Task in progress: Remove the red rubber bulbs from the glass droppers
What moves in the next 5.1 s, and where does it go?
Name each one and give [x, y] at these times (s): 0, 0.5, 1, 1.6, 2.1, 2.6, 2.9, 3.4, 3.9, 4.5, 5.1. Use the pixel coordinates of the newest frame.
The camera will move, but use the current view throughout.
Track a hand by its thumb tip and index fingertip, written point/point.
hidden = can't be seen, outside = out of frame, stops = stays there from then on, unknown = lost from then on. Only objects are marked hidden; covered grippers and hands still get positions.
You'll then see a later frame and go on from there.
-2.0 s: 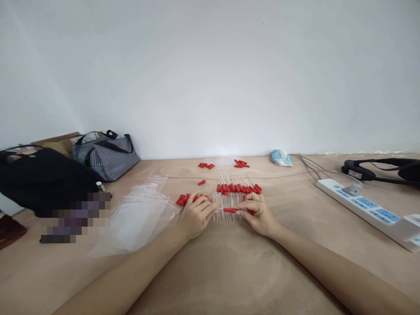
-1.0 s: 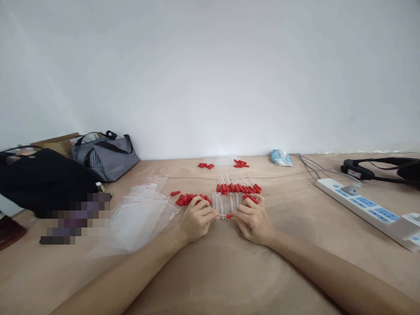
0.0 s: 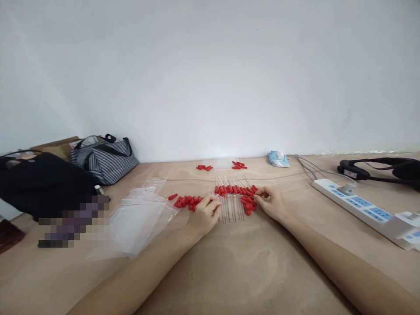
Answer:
red rubber bulb: [173, 197] [173, 197] [173, 190] [193, 195] hidden hidden hidden hidden hidden hidden hidden
red rubber bulb: [255, 188] [255, 188] [255, 188] [255, 189] [251, 187] [229, 213] [232, 214] [231, 216] [256, 187] [256, 199] hidden
glass dropper tube: [249, 181] [249, 181] [249, 181] [249, 181] [246, 175] [219, 213] [222, 214] [222, 216] [213, 197] [222, 203] hidden
left hand: [216, 206]/[222, 208] [229, 220]/[231, 209] [174, 190]/[175, 190] [196, 194]/[196, 195] [204, 208]/[199, 195] [215, 214]/[217, 211] [217, 217]/[218, 217] [214, 216]/[214, 218] [207, 204]/[215, 197] [226, 217]/[228, 211] [209, 215]/[213, 215]
right hand: [256, 196]/[256, 196] [258, 197]/[258, 201] [254, 187]/[257, 193] [253, 185]/[256, 193] [254, 188]/[254, 191] [232, 215]/[232, 214] [229, 217]/[229, 213] [238, 215]/[233, 215] [256, 191]/[252, 185] [257, 199]/[259, 199] [253, 189]/[258, 195]

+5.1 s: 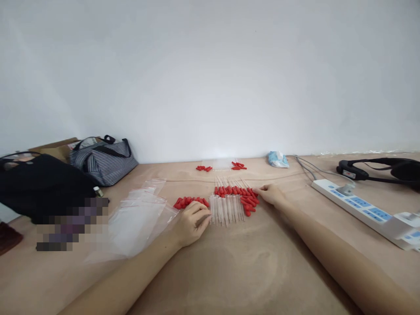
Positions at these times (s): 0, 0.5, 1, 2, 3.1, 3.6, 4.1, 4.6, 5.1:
red rubber bulb: [255, 192] [255, 180] [227, 215] [236, 213] [258, 193] [256, 199] hidden hidden hidden
glass dropper tube: [247, 184] [247, 180] [219, 217] [213, 214] [224, 203] hidden hidden hidden hidden
red rubber bulb: hidden hidden [251, 191] [251, 191] [251, 191] [251, 191] [251, 191] [245, 200] [236, 211]
glass dropper tube: hidden hidden [244, 183] [244, 183] [244, 183] [244, 183] [244, 183] [236, 195] [222, 212]
left hand: [209, 217]/[213, 217] [209, 217]/[214, 215] [215, 221]/[217, 215] [209, 217]/[211, 216] [234, 224]/[235, 211] [219, 231]/[221, 218] [221, 227]/[221, 218] [219, 225]/[221, 216] [217, 218]/[220, 202]
right hand: [253, 190]/[258, 196] [255, 181]/[255, 187] [232, 216]/[234, 220] [240, 213]/[237, 215] [258, 192]/[260, 193] [256, 199]/[259, 200] [251, 188]/[256, 195] unknown

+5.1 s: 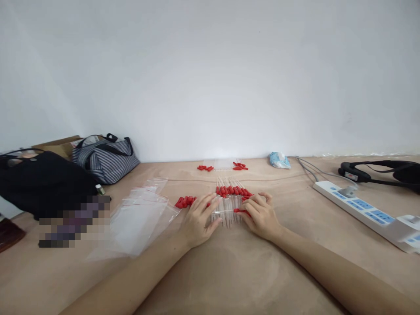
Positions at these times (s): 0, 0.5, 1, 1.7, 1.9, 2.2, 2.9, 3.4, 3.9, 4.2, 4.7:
red rubber bulb: [238, 211] [231, 218] [253, 209] [257, 192] [257, 196] [260, 201] [259, 206] [259, 206] [259, 206] hidden hidden
glass dropper tube: [224, 212] [222, 218] [202, 208] [219, 198] [224, 199] [228, 207] hidden hidden hidden hidden hidden
red rubber bulb: [248, 193] [248, 193] [248, 193] [248, 193] [248, 193] [248, 193] [248, 193] [248, 193] [248, 190] [246, 186] [232, 221]
glass dropper tube: [240, 184] [240, 184] [240, 184] [240, 184] [240, 184] [240, 184] [240, 184] [240, 184] [240, 184] [239, 182] [224, 221]
left hand: [219, 218]/[222, 202] [221, 219]/[225, 219] [202, 211]/[207, 210] [217, 206]/[225, 199] [223, 209]/[230, 199] [230, 223]/[233, 203] [232, 241]/[230, 207] [236, 226]/[229, 199] [228, 228]/[220, 197] [216, 221]/[213, 200] [221, 224]/[225, 218]
right hand: [239, 212]/[241, 213] [232, 219]/[230, 215] [253, 208]/[250, 208] [260, 196]/[260, 196] [260, 198]/[262, 199] [263, 202]/[265, 204] [261, 198]/[265, 208] [248, 187]/[253, 192] [247, 186]/[250, 189] [245, 186]/[244, 186] [231, 223]/[227, 218]

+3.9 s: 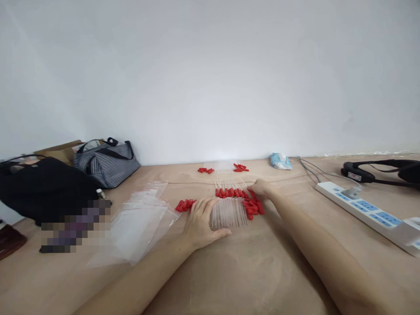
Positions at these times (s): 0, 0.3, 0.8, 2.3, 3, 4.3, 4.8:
red rubber bulb: [249, 192] [246, 189] [232, 226] [234, 231] [257, 191] [259, 198] hidden
glass dropper tube: [242, 186] [239, 185] [224, 226] [226, 230] [226, 200] [228, 210] hidden
left hand: [230, 232]/[220, 200] [217, 225]/[213, 203] [222, 228]/[226, 222] [220, 227]/[224, 228] [218, 210]/[227, 201] [236, 239]/[233, 217] [243, 227]/[234, 212]
right hand: [248, 188]/[251, 192] [246, 188]/[245, 188] [232, 227]/[227, 222] [238, 232]/[238, 235] [258, 193]/[258, 190] [259, 188]/[258, 194] [250, 185]/[251, 188]

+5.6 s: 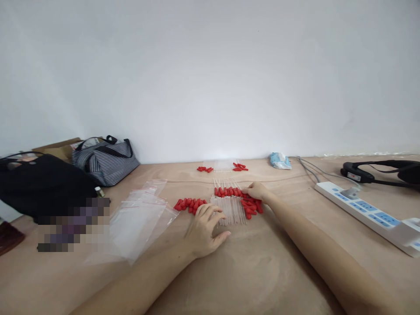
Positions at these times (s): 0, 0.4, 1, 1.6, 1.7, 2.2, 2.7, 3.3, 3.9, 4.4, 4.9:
red rubber bulb: [245, 192] [250, 181] [231, 222] [229, 225] [229, 224] [248, 214] [258, 192] [259, 197] hidden hidden hidden
glass dropper tube: [238, 185] [242, 180] [223, 222] [222, 224] [222, 224] [208, 213] [210, 201] [216, 208] hidden hidden hidden
left hand: [228, 232]/[227, 222] [223, 224]/[224, 215] [220, 223]/[223, 220] [217, 223]/[220, 227] [217, 223]/[219, 228] [205, 215]/[210, 214] [207, 208]/[214, 202] [228, 226]/[223, 212] [225, 228]/[221, 207] [219, 227]/[217, 207] [220, 225]/[216, 207]
right hand: [242, 191]/[247, 195] [250, 180]/[249, 185] [233, 223]/[234, 223] [231, 227]/[230, 225] [232, 227]/[230, 226] [248, 211]/[244, 208] [259, 197]/[261, 194] [258, 195]/[257, 198] [258, 189]/[256, 193] [237, 189]/[244, 194] [235, 190]/[243, 193]

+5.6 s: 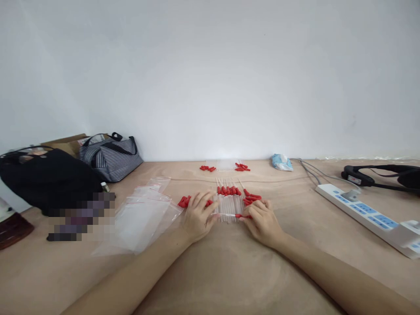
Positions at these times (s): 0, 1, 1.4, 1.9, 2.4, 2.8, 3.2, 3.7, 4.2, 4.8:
red rubber bulb: [240, 216] [243, 220] [262, 190] [261, 193] [261, 193] [268, 201] [269, 202] [267, 199] [267, 201] [267, 204]
glass dropper tube: [226, 215] [218, 218] [213, 198] [219, 198] [220, 201] hidden hidden hidden hidden hidden
left hand: [219, 214]/[221, 202] [216, 220]/[213, 223] [206, 208]/[213, 197] [217, 205]/[222, 196] [220, 213]/[222, 197] [216, 210]/[219, 199] stops
right hand: [242, 216]/[244, 219] [242, 221]/[242, 223] [262, 196]/[257, 190] [262, 196]/[261, 195] [264, 195]/[264, 196] [266, 199]/[269, 204] [270, 193]/[269, 196] [268, 195]/[268, 198] [264, 196]/[266, 199] [266, 196]/[270, 205]

